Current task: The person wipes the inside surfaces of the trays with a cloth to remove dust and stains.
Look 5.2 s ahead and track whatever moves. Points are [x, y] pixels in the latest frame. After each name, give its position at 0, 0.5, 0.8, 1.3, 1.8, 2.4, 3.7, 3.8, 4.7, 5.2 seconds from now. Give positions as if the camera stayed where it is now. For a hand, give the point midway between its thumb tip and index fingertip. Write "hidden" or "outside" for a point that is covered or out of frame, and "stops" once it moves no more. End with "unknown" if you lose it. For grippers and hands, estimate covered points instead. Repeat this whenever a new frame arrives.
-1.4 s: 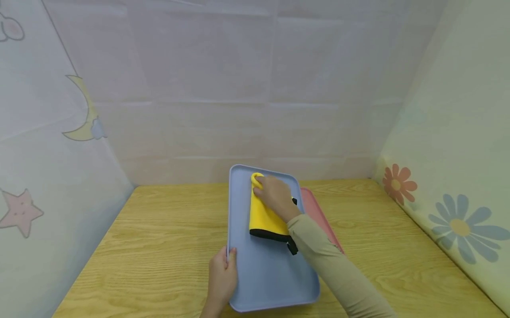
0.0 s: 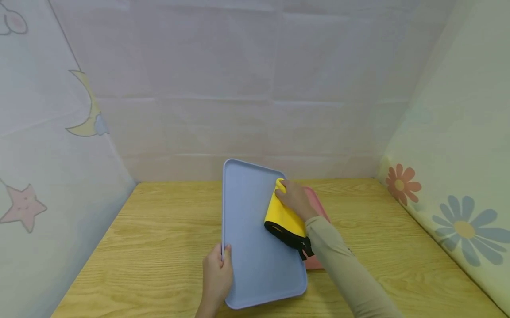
yellow cloth with black trim: [284, 217] [274, 215] [266, 216] [253, 218] [249, 221] [251, 221] [273, 222] [274, 222] [279, 223] [282, 225]
right hand: [284, 186] [270, 184] [259, 184] [242, 188] [233, 190] [235, 191] [265, 196] [266, 196] [274, 199] [278, 201]

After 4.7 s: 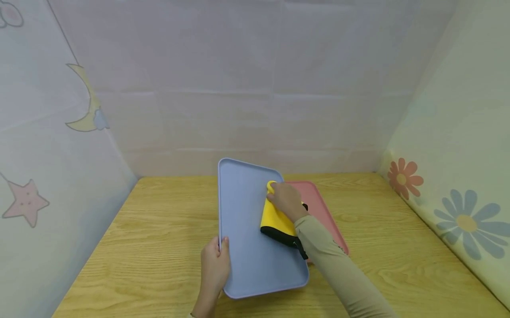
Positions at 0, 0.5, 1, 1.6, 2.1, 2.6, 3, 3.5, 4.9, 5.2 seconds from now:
blue plastic tray: [257, 225] [257, 226] [258, 227] [258, 226] [260, 226] [264, 227] [266, 227] [267, 228] [255, 225] [253, 225]
yellow cloth with black trim: [280, 218] [283, 220] [283, 220] [278, 223] [263, 225] [256, 231] [253, 234] [255, 235] [280, 232] [285, 233]
right hand: [275, 194] [279, 196] [280, 197] [272, 197] [254, 198] [243, 202] [238, 204] [238, 205] [272, 205] [279, 206]

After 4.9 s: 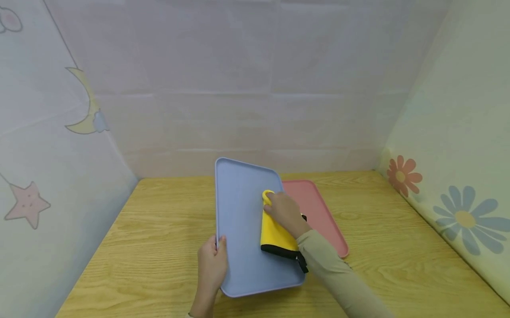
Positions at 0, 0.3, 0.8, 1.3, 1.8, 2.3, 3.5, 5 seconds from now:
yellow cloth with black trim: [280, 231] [284, 231] [286, 232] [280, 233] [269, 237] [257, 245] [258, 251] [284, 246]
right hand: [271, 204] [279, 205] [281, 206] [271, 206] [257, 212] [241, 214] [235, 221] [276, 223]

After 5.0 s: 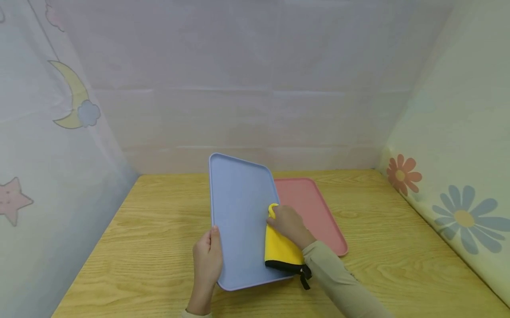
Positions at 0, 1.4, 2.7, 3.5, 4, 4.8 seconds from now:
yellow cloth with black trim: [284, 245] [256, 252] [256, 255] [272, 252] [285, 248] [288, 250]
right hand: [276, 221] [235, 223] [227, 234] [246, 228] [268, 221] [282, 227]

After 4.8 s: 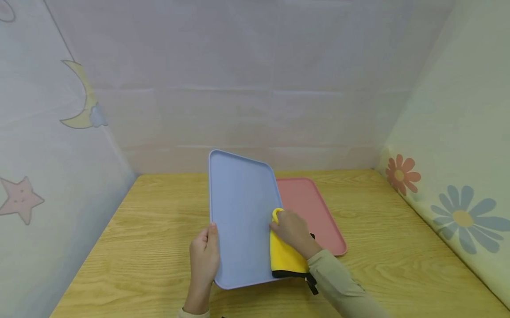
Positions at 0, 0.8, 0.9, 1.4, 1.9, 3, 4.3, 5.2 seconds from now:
yellow cloth with black trim: [288, 250] [273, 254] [270, 255] [257, 261] [255, 263] [274, 259] [291, 258] [272, 275]
right hand: [282, 226] [260, 231] [255, 232] [229, 234] [223, 239] [246, 239] [282, 237] [254, 251]

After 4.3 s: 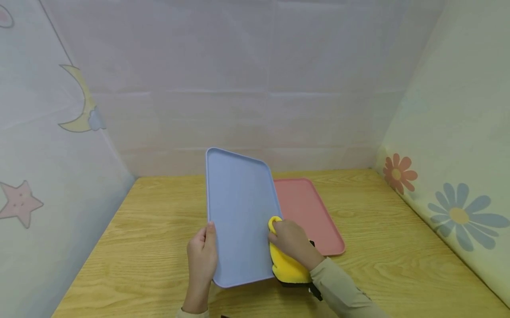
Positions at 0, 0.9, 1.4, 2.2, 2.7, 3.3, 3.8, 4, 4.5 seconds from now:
blue plastic tray: [244, 216] [241, 215] [240, 215] [241, 216] [240, 215] [237, 215] [232, 214] [231, 213] [227, 212]
yellow cloth with black trim: [289, 258] [270, 274] [262, 285] [257, 288] [256, 288] [264, 289] [277, 291] [282, 290] [289, 286]
left hand: [219, 231] [218, 228] [216, 228] [214, 235] [212, 234] [211, 230] [207, 228] [205, 228] [202, 228]
right hand: [280, 237] [253, 251] [235, 261] [226, 284] [224, 285] [234, 283] [251, 278] [260, 275] [274, 266]

